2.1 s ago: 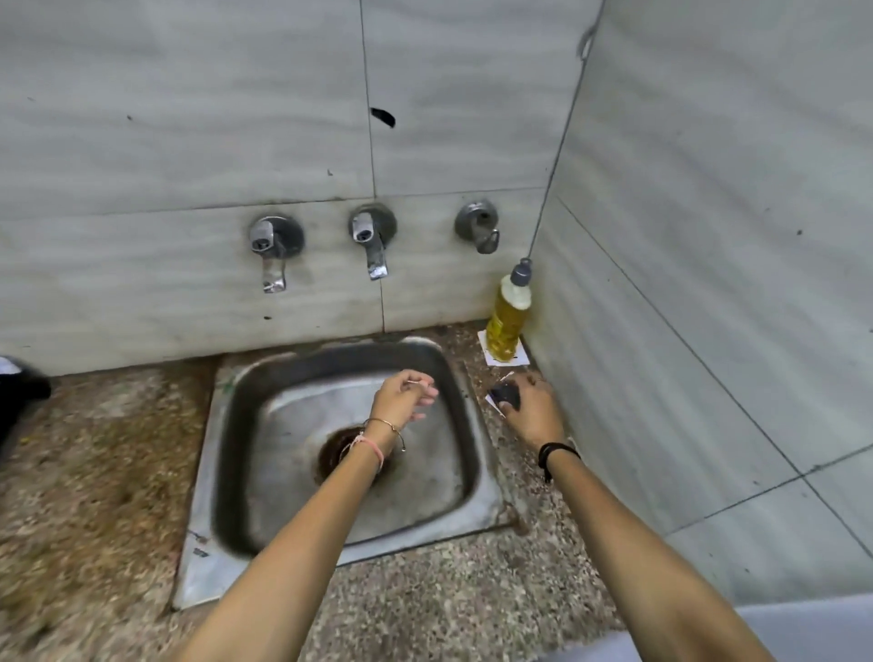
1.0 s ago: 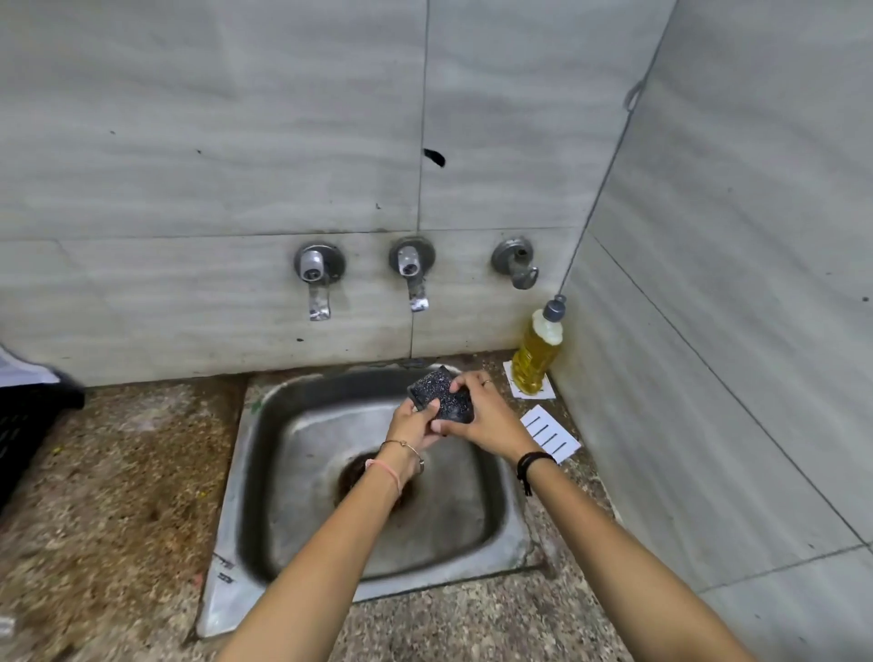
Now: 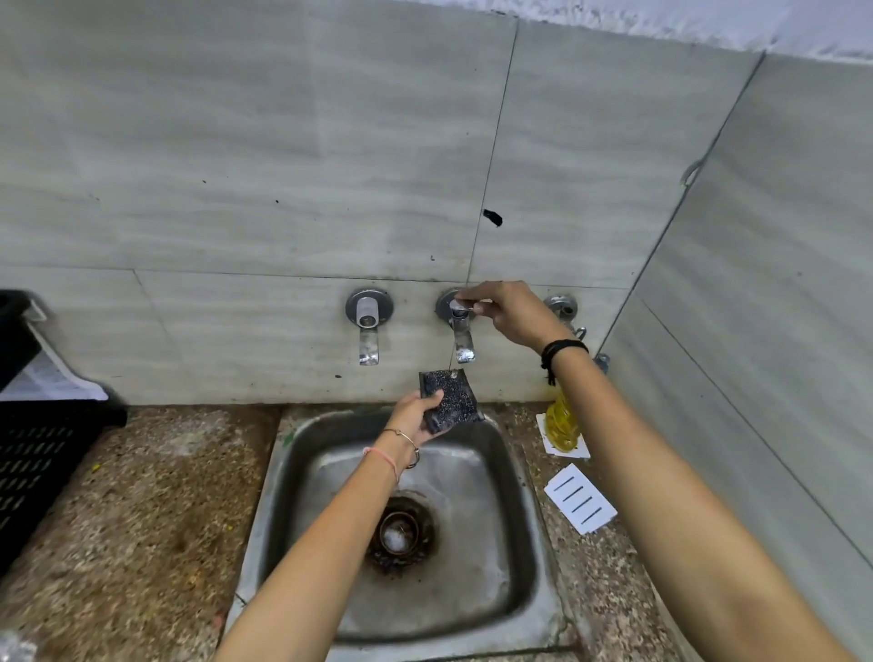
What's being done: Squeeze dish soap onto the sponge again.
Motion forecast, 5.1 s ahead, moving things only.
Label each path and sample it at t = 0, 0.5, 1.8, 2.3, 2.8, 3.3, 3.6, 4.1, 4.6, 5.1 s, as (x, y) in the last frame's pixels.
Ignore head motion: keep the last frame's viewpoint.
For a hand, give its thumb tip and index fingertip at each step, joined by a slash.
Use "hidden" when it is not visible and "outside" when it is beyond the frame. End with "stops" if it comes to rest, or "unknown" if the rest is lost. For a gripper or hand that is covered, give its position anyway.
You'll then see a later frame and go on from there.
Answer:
black scrub sponge: (449, 400) (438, 408) (422, 403) (433, 385) (432, 379) (409, 391) (430, 416) (444, 421) (459, 429) (489, 428)
left hand: (444, 400)/(443, 397) (433, 408)/(430, 407) (418, 402)/(419, 396) (428, 391)/(429, 379) (425, 384)/(425, 372) (402, 395)/(403, 385) (421, 416)/(425, 411) (438, 417)/(442, 412) (453, 428)/(454, 424) (483, 424)/(480, 418)
right hand: (488, 306)/(466, 296) (478, 307)/(461, 297) (476, 306)/(459, 296) (477, 307)/(460, 297) (476, 307)/(460, 296) (492, 303)/(471, 293) (483, 313)/(473, 298) (474, 328)/(458, 312) (555, 379)/(549, 382) (558, 399)/(590, 393)

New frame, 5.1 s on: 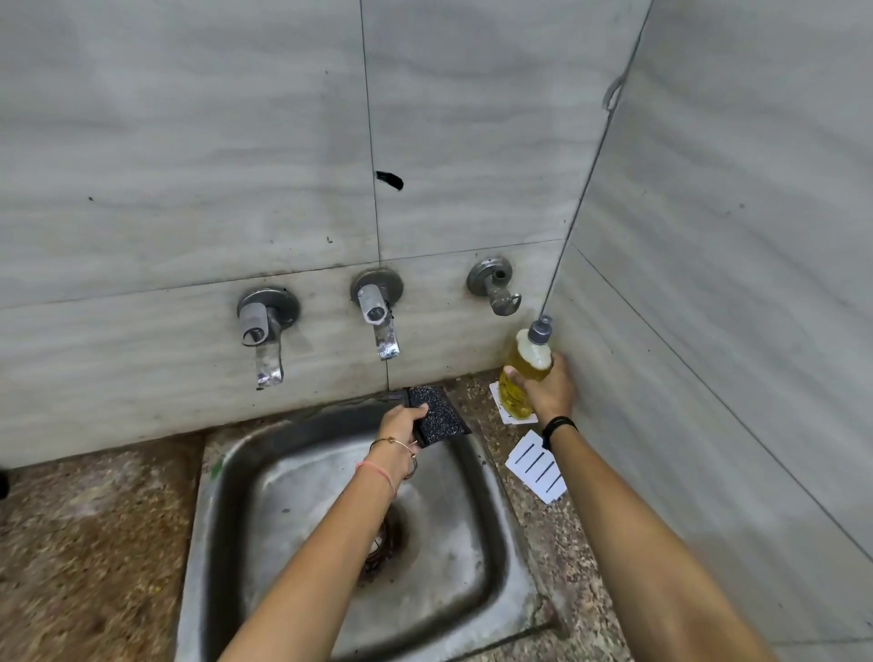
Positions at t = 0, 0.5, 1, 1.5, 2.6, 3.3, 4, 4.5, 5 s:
black scrub sponge: (436, 415) (419, 423) (392, 448) (392, 461) (397, 436) (414, 420) (413, 431) (407, 473) (340, 516)
yellow dish soap bottle: (525, 370) (522, 364) (479, 447) (437, 445) (491, 442) (529, 375) (525, 369) stops
left hand: (430, 411)/(425, 407) (412, 420)/(412, 418) (381, 440)/(387, 442) (381, 453)/(384, 453) (387, 431)/(394, 428) (406, 416)/(407, 410) (404, 428)/(405, 423) (365, 495)/(364, 493) (319, 574)/(315, 548)
right hand: (506, 370)/(538, 356) (512, 363)/(538, 353) (485, 454)/(465, 403) (457, 415)/(443, 406) (482, 451)/(478, 412) (511, 369)/(539, 357) (476, 392)/(477, 409) (407, 463)/(406, 461) (336, 510)/(338, 502)

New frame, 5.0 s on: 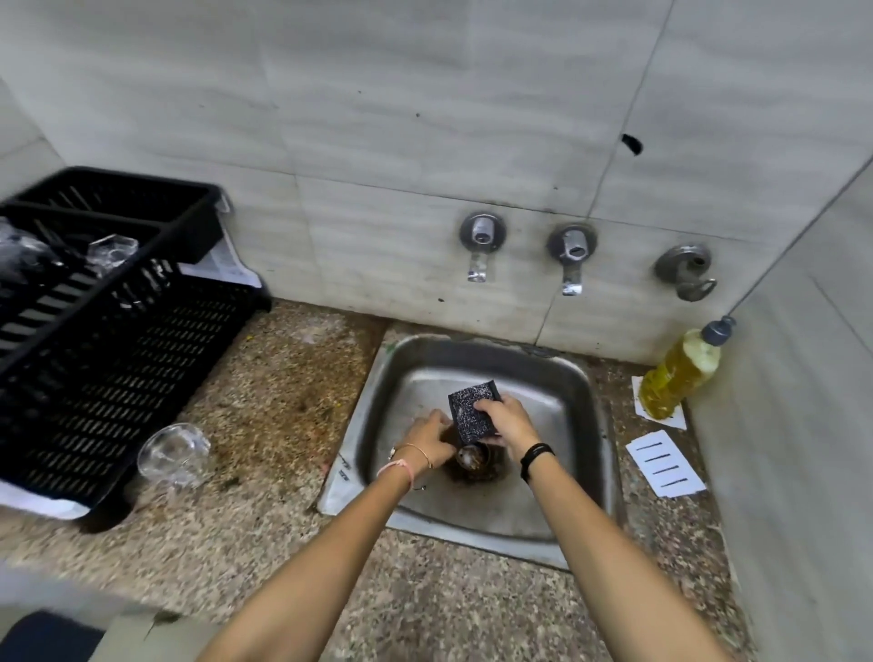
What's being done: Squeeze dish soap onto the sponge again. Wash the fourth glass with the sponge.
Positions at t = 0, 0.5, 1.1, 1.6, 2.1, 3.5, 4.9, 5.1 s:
black scrub sponge: (476, 411) (314, 407) (243, 424) (338, 402) (508, 414) (505, 374) (498, 361) (494, 358)
clear glass mug: (176, 459) (176, 459) (184, 458) (280, 423) (435, 443) (493, 375) (494, 361) (493, 362)
left hand: (448, 444)/(449, 427) (237, 431)/(228, 407) (203, 463)/(136, 457) (294, 439)/(272, 409) (452, 426)/(438, 436) (504, 353)/(507, 376) (485, 328)/(503, 359) (498, 342)/(503, 353)
right hand: (475, 404)/(477, 401) (308, 397)/(313, 394) (240, 415)/(245, 409) (339, 391)/(344, 388) (510, 408)/(511, 398) (507, 395)/(503, 370) (502, 370)/(500, 347) (493, 359)/(492, 357)

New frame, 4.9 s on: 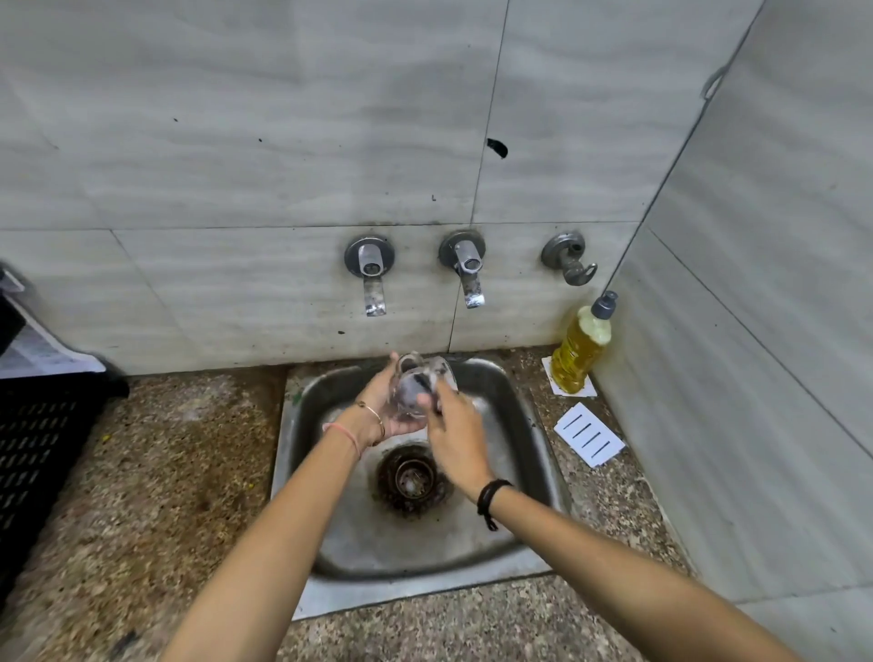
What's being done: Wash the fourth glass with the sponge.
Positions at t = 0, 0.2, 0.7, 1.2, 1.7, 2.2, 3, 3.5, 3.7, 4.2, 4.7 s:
black scrub sponge: (421, 392) (417, 391) (426, 400) (428, 397) (423, 399) (414, 395) (423, 403) (423, 391) (426, 387) (438, 385) (430, 394)
clear glass mug: (416, 386) (415, 388) (415, 395) (415, 392) (407, 406) (407, 398) (421, 400) (420, 389) (422, 389) (435, 381) (427, 389)
left hand: (399, 357)/(425, 385) (415, 368)/(424, 379) (412, 370)/(422, 380) (409, 367)/(419, 376) (404, 383)/(421, 398) (403, 378)/(420, 393) (418, 369)/(425, 385) (408, 359)/(418, 373) (405, 352)/(417, 373) (418, 354)/(428, 364) (410, 349)/(424, 372)
right hand: (428, 401)/(420, 377) (416, 394)/(414, 388) (427, 415)/(407, 408) (429, 413)/(416, 416) (435, 430)/(413, 402) (427, 423)/(416, 396) (415, 408)/(417, 404) (418, 404)/(417, 399) (429, 380)/(428, 376) (445, 371)/(438, 370) (442, 376)/(432, 378)

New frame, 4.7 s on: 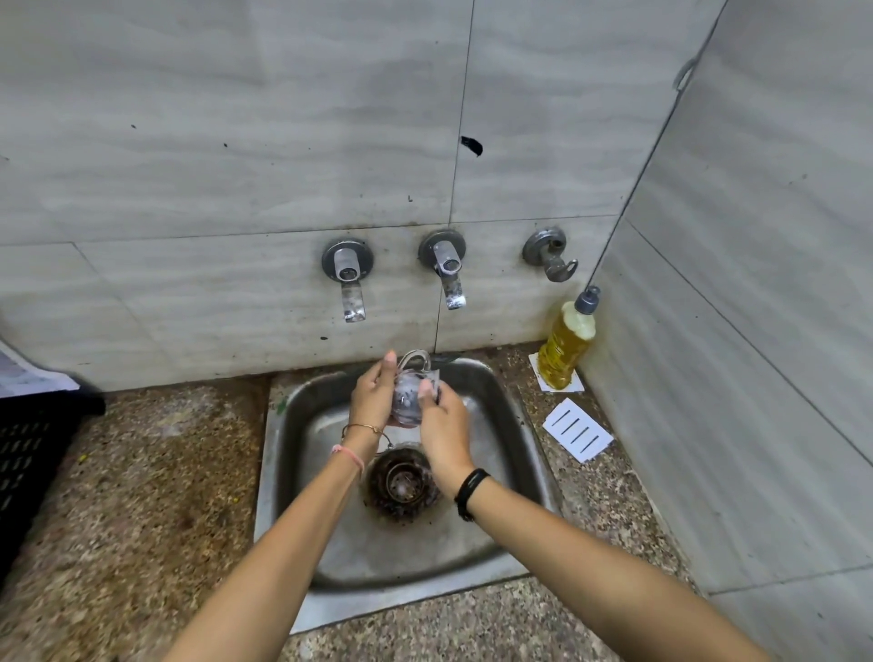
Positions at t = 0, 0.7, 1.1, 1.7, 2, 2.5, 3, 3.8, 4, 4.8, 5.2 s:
black scrub sponge: (415, 399) (409, 388) (414, 384) (439, 385) (436, 368) (407, 396) (432, 367) (431, 361) (414, 364) (412, 366) (421, 363)
clear glass mug: (412, 393) (405, 386) (405, 386) (416, 403) (414, 408) (405, 414) (414, 387) (408, 383) (416, 399) stops
left hand: (393, 353)/(408, 376) (401, 362)/(416, 376) (401, 357)/(408, 364) (440, 424)/(425, 377) (404, 371)/(421, 376) (381, 367)/(411, 371) (364, 355)/(421, 353) (357, 349)/(430, 360) (391, 349)/(416, 351) (404, 340)/(435, 376) (398, 330)/(446, 356)
right hand: (426, 380)/(416, 382) (410, 390)/(410, 386) (419, 366)/(414, 363) (408, 394)/(418, 389) (436, 344)/(433, 358) (408, 380)/(405, 355) (409, 332)/(425, 324) (414, 322)/(426, 326) (404, 339)/(421, 331) (397, 330)/(419, 335) (405, 319)/(429, 337)

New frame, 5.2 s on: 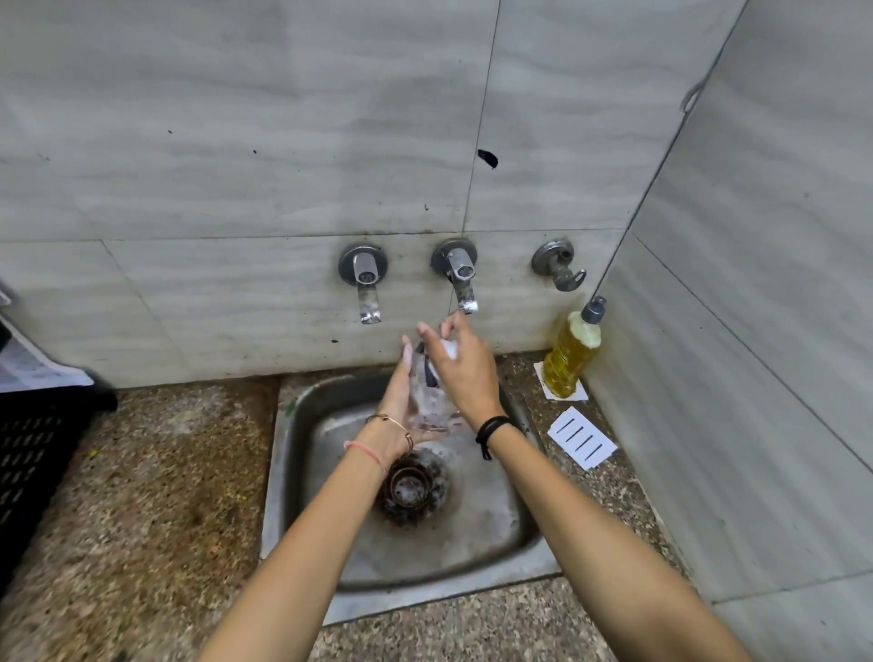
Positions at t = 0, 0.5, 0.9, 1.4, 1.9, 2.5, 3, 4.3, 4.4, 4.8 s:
black scrub sponge: (435, 364) (435, 373) (439, 362) (449, 370) (449, 367) (429, 383) (443, 364) (425, 360) stops
left hand: (413, 333)/(459, 359) (423, 335)/(457, 366) (401, 338)/(457, 362) (433, 352)/(430, 352) (425, 357)/(423, 357) (410, 350)/(425, 353) (398, 348)/(434, 358) (405, 354)/(430, 364) (399, 354)/(431, 356) (403, 361)/(423, 367)
right hand: (421, 321)/(443, 340) (414, 337)/(439, 376) (427, 330)/(448, 366) (452, 343)/(443, 377) (447, 331)/(442, 370) (425, 356)/(414, 339) (436, 328)/(422, 339) (420, 347)/(421, 340) (421, 333)/(415, 331) (422, 350)/(418, 344)

